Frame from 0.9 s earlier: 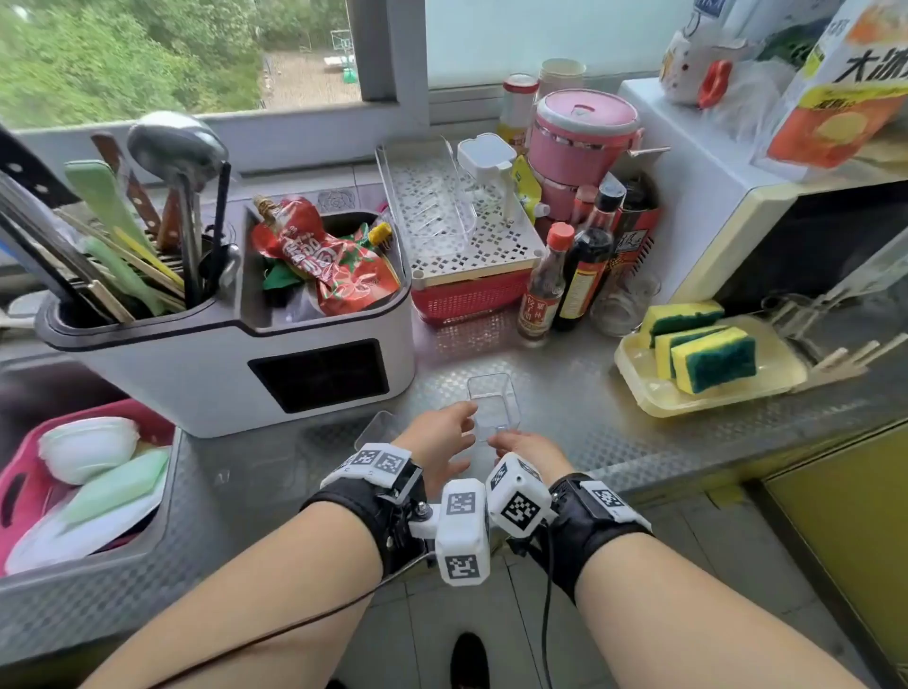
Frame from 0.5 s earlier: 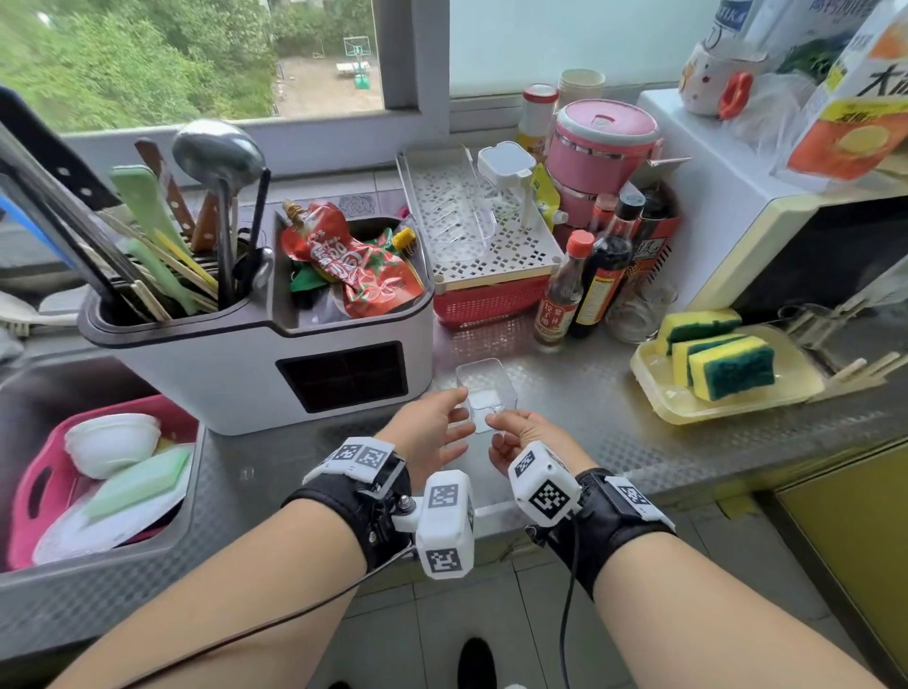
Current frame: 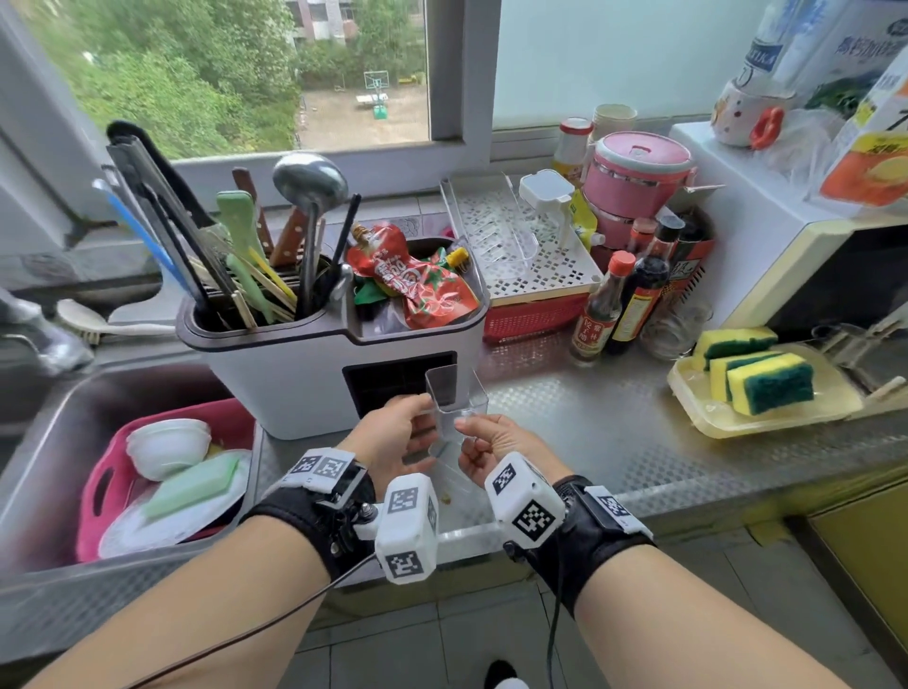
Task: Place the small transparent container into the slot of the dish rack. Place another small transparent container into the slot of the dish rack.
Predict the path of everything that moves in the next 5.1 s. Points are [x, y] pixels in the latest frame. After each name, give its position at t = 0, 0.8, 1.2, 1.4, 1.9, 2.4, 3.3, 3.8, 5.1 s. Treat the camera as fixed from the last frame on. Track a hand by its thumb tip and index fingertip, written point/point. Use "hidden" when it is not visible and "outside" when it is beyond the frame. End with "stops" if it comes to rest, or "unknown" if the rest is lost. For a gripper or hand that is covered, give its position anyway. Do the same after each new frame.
small transparent container: [457, 393] [431, 380] [425, 376] [425, 370] stops
small transparent container: [448, 452] [448, 452] [448, 452] [448, 452] [448, 452] [461, 457] [426, 403] [429, 397] [427, 393]
left hand: [435, 398]/[442, 406] [402, 377]/[413, 385] [398, 371]/[413, 378] [397, 370]/[414, 377] [420, 414]/[427, 422] [435, 435]/[444, 441] [396, 388]/[420, 401] [398, 381]/[417, 398] [350, 388]/[373, 401]
right hand: [452, 427]/[475, 421] [421, 400]/[438, 398] [429, 385]/[434, 388] [437, 370]/[435, 374] [516, 431]/[510, 431] [493, 494]/[488, 473] [426, 425]/[444, 418] [422, 422]/[440, 408] [414, 430]/[409, 427]

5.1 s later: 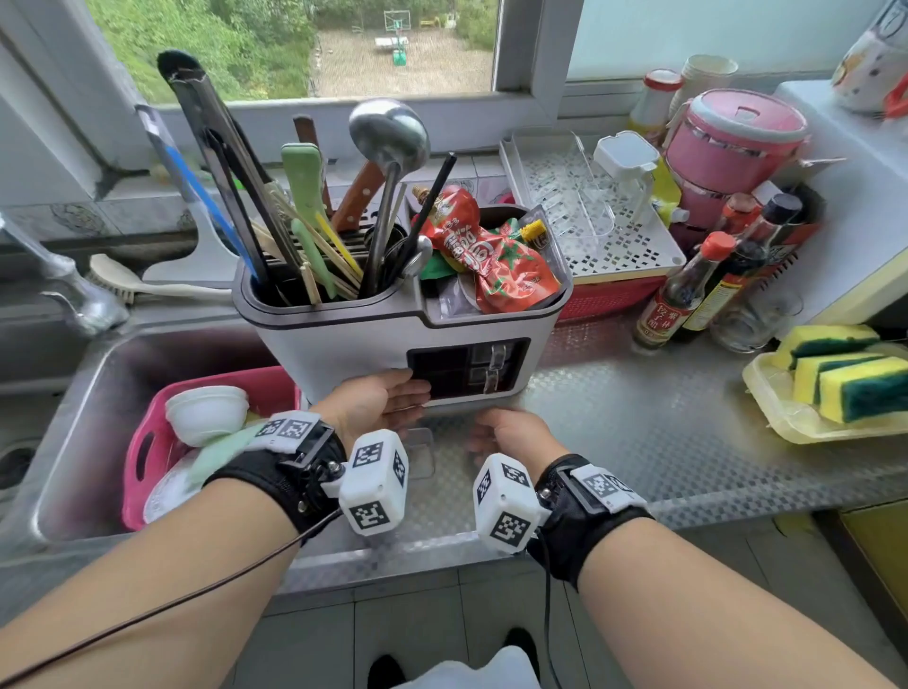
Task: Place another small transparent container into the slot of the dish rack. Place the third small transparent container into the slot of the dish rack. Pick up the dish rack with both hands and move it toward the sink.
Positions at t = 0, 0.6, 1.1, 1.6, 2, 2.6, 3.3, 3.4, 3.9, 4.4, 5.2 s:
small transparent container: [416, 452] [402, 456] [418, 464] [424, 453] [440, 439] [443, 403] [439, 387] stops
white dish rack with utensils: [404, 341] [404, 341] [404, 341] [404, 341] [404, 341] [404, 341] [404, 341] [404, 341] [407, 342] [411, 337] [403, 290]
left hand: [412, 372]/[436, 387] [381, 430]/[390, 432] [393, 455]/[397, 462] [413, 462]/[408, 472] [412, 443]/[417, 447] [353, 369]/[370, 393] [328, 369]/[346, 393] [325, 368]/[343, 393] [289, 349]/[308, 360] [279, 298]/[284, 333] [284, 247]/[294, 274]
right hand: [478, 419]/[474, 416] [439, 474]/[432, 478] [450, 512]/[452, 500] [419, 496]/[437, 489] [439, 470]/[453, 466] [438, 429]/[452, 428] [428, 401]/[433, 386] [426, 400]/[436, 383] [516, 383]/[519, 374] [557, 288]/[542, 301] [520, 238]/[514, 268]

